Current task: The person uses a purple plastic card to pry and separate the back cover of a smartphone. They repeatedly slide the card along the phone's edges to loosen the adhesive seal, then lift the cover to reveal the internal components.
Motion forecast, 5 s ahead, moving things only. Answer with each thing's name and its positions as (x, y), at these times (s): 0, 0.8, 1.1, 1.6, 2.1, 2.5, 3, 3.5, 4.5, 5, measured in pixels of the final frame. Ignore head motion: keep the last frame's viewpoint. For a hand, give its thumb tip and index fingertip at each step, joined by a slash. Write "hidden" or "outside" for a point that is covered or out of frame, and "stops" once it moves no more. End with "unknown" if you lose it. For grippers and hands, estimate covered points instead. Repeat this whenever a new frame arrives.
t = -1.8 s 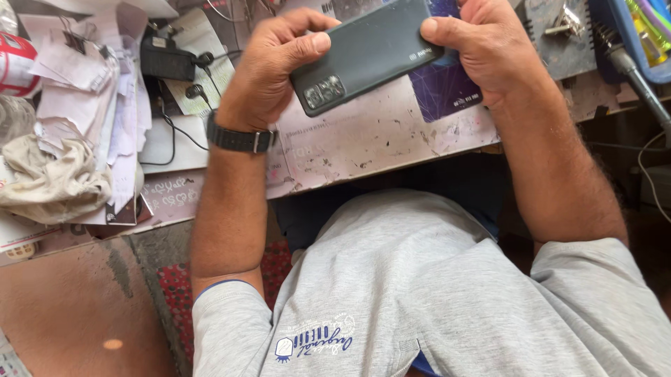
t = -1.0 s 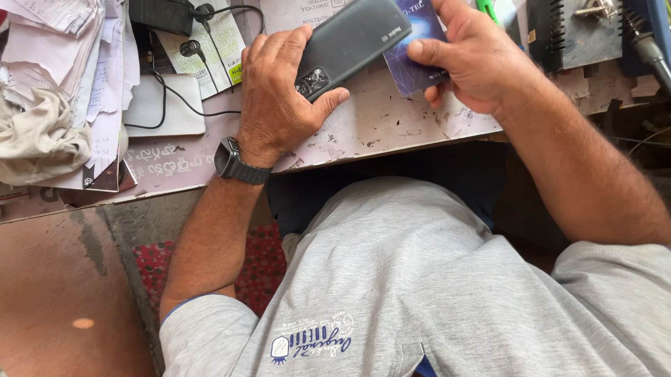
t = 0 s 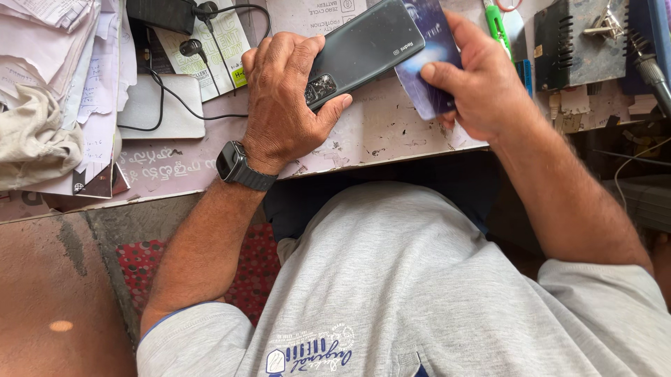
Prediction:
purple plastic card: (430, 57) (426, 66) (421, 61) (434, 67) (436, 80) (423, 70) (419, 70) (412, 72) (400, 82) (400, 81)
left hand: (348, 102)/(323, 41) (350, 111)/(333, 46) (348, 103)/(329, 46) (352, 104)/(332, 41) (349, 111)/(338, 47) (348, 112)/(332, 54) stops
right hand: (422, 66)/(423, 12) (421, 67)/(424, 18) (420, 66)/(426, 14) (430, 80)/(435, 22) (434, 88)/(431, 34) (421, 76)/(420, 27) (411, 67)/(418, 16) (407, 69)/(414, 21) (415, 87)/(418, 18) (413, 83)/(421, 13)

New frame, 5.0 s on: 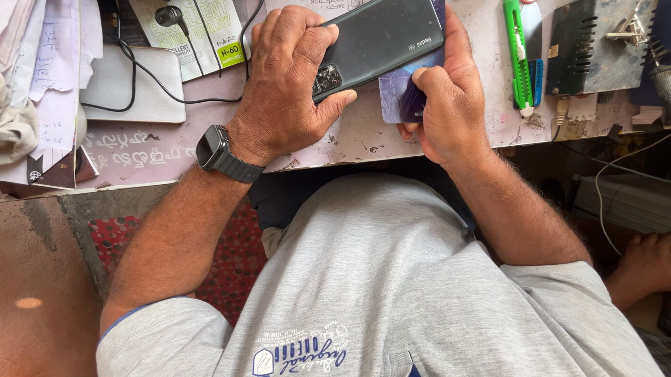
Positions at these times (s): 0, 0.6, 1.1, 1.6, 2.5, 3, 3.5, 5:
dark grey smartphone: (372, 44) (377, 47) (379, 52) (387, 84) (379, 3) (401, 36) (393, 80) (369, 119)
purple plastic card: (407, 75) (420, 74) (444, 79) (443, 40) (449, 58) (487, 25) (514, 8) (478, 61)
left hand: (349, 101)/(331, 38) (354, 106)/(336, 34) (355, 118)/(334, 42) (357, 135)/(347, 71) outside outside (379, 13)/(432, 55) (386, 61)/(404, 104)
right hand: (422, 79)/outside (431, 78)/(441, 3) (447, 81)/outside (482, 60)/(477, 50) (443, 88)/(457, 67) (516, 19)/(506, 38) (503, 9)/outside (456, 59)/(468, 37)

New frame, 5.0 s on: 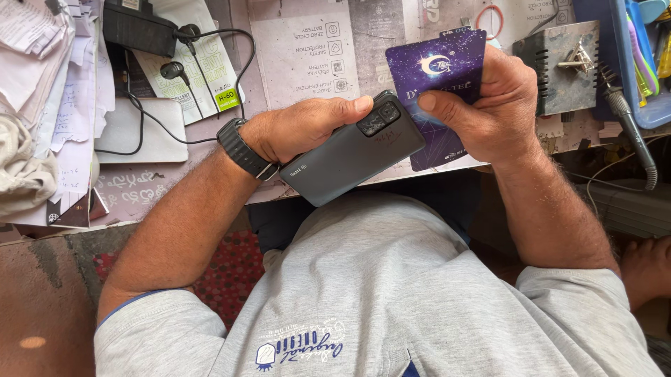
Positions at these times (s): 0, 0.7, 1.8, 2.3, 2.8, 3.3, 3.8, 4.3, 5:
dark grey smartphone: (353, 150) (352, 153) (346, 152) (346, 154) (338, 160) (341, 128) (347, 139) (354, 129) (368, 122)
purple plastic card: (440, 98) (431, 95) (432, 93) (425, 88) (423, 96) (441, 89) (440, 91) (442, 85) (449, 74)
left hand: (363, 101)/(385, 135) (364, 104)/(382, 136) (364, 103)/(382, 140) (367, 105)/(383, 143) (357, 87)/(381, 143) (294, 39)/(360, 79) (341, 124)/(375, 90) (346, 118)/(378, 85) (353, 114)/(388, 74)
right hand: (422, 98)/(430, 80) (418, 97)/(424, 76) (416, 100)/(421, 79) (415, 101)/(418, 79) (405, 124)/(409, 66) (418, 97)/(429, 53) (442, 76)/(436, 51) (446, 71)/(442, 50) (450, 63)/(454, 42)

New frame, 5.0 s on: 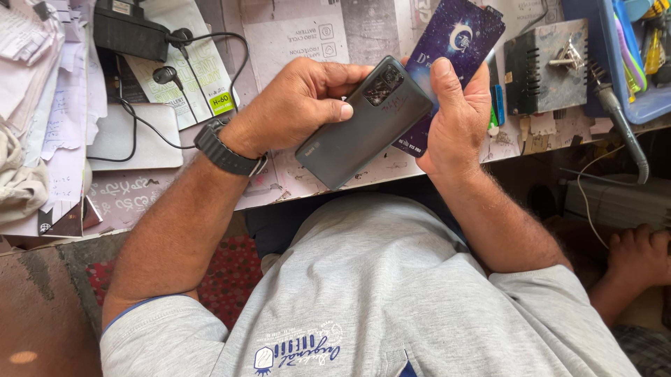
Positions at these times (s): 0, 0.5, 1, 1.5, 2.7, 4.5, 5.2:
dark grey smartphone: (364, 123) (374, 108) (361, 100) (357, 95) (347, 89) (345, 90) (351, 85)
purple plastic card: (442, 73) (435, 64) (438, 67) (446, 74) (422, 47) stops
left hand: (348, 115)/(382, 75) (381, 158)/(370, 40) (366, 136)/(361, 43) (362, 134)/(365, 56) (339, 132)/(337, 80) (346, 110)/(338, 45) (350, 102)/(338, 46)
right hand: (443, 63)/(447, 42) (435, 58)/(440, 43) (447, 52)/(449, 37) (436, 62)/(490, 5) (369, 52)/(380, 49) outside (383, 83)/(374, 60)

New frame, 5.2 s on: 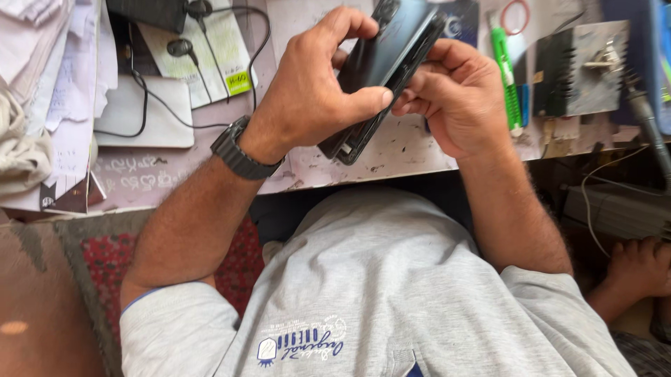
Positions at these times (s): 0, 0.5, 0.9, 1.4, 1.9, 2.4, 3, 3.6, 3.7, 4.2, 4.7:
dark grey smartphone: (383, 73) (384, 75) (385, 69) (386, 67) (387, 62) (391, 61) (393, 57) (358, 116) (347, 131) (340, 158) (341, 155)
left hand: (383, 92)/(376, 29) (377, 84)/(375, 17) (374, 75)/(364, 15) (368, 63)/outside (365, 62)/outside (361, 65)/outside (370, 77)/outside (346, 102)/(308, 42) (338, 109)/(295, 59) (320, 135)/(281, 90) (314, 143)/(278, 85)
right hand: (416, 73)/(408, 47) (392, 100)/(394, 65) (393, 92)/(393, 58) (399, 86)/(393, 51) (403, 86)/(394, 46) (405, 89)/(399, 49) (400, 94)/(398, 48) (385, 128)/(355, 93) (376, 137)/(345, 105) (372, 161)/(334, 135) (371, 159)/(334, 130)

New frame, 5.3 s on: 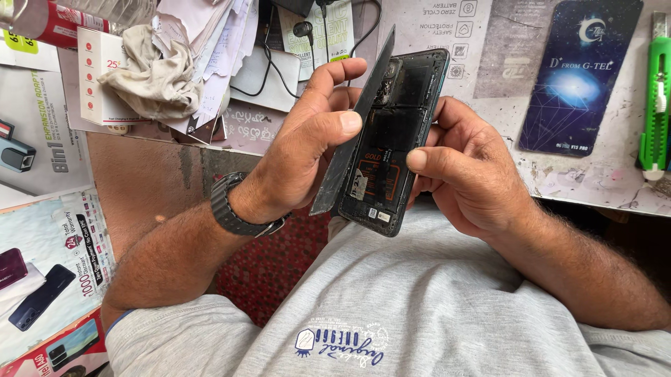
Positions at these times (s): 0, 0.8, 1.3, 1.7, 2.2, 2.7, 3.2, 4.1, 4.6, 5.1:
dark grey smartphone: (390, 140) (407, 112) (422, 103) (437, 98) (438, 85) (432, 77) (431, 77) (447, 96) (446, 103) (438, 101)
purple plastic card: (580, 76) (580, 76) (566, 72) (568, 68) (572, 58) (553, 64) (510, 44) (519, 50) (520, 66) (508, 60)
left hand: (349, 119)/(365, 67) (391, 141)/(384, 34) (413, 138)/(427, 48) (426, 130)/(438, 43) (427, 118)/(439, 29) (421, 112)/(423, 16) (423, 115)/(424, 22) (436, 127)/(449, 60) (429, 140)/(454, 67) (431, 141)/(436, 36)
right hand: (419, 153)/(401, 119) (534, 104)/(649, 35) (532, 105)/outside (536, 111)/(648, 6) (548, 95)/(632, 8) (560, 51)/(574, 24) (515, 29)/(522, 7) (520, 41)/(526, 24) (517, 51)/(527, 32) (503, 50)/(507, 39)

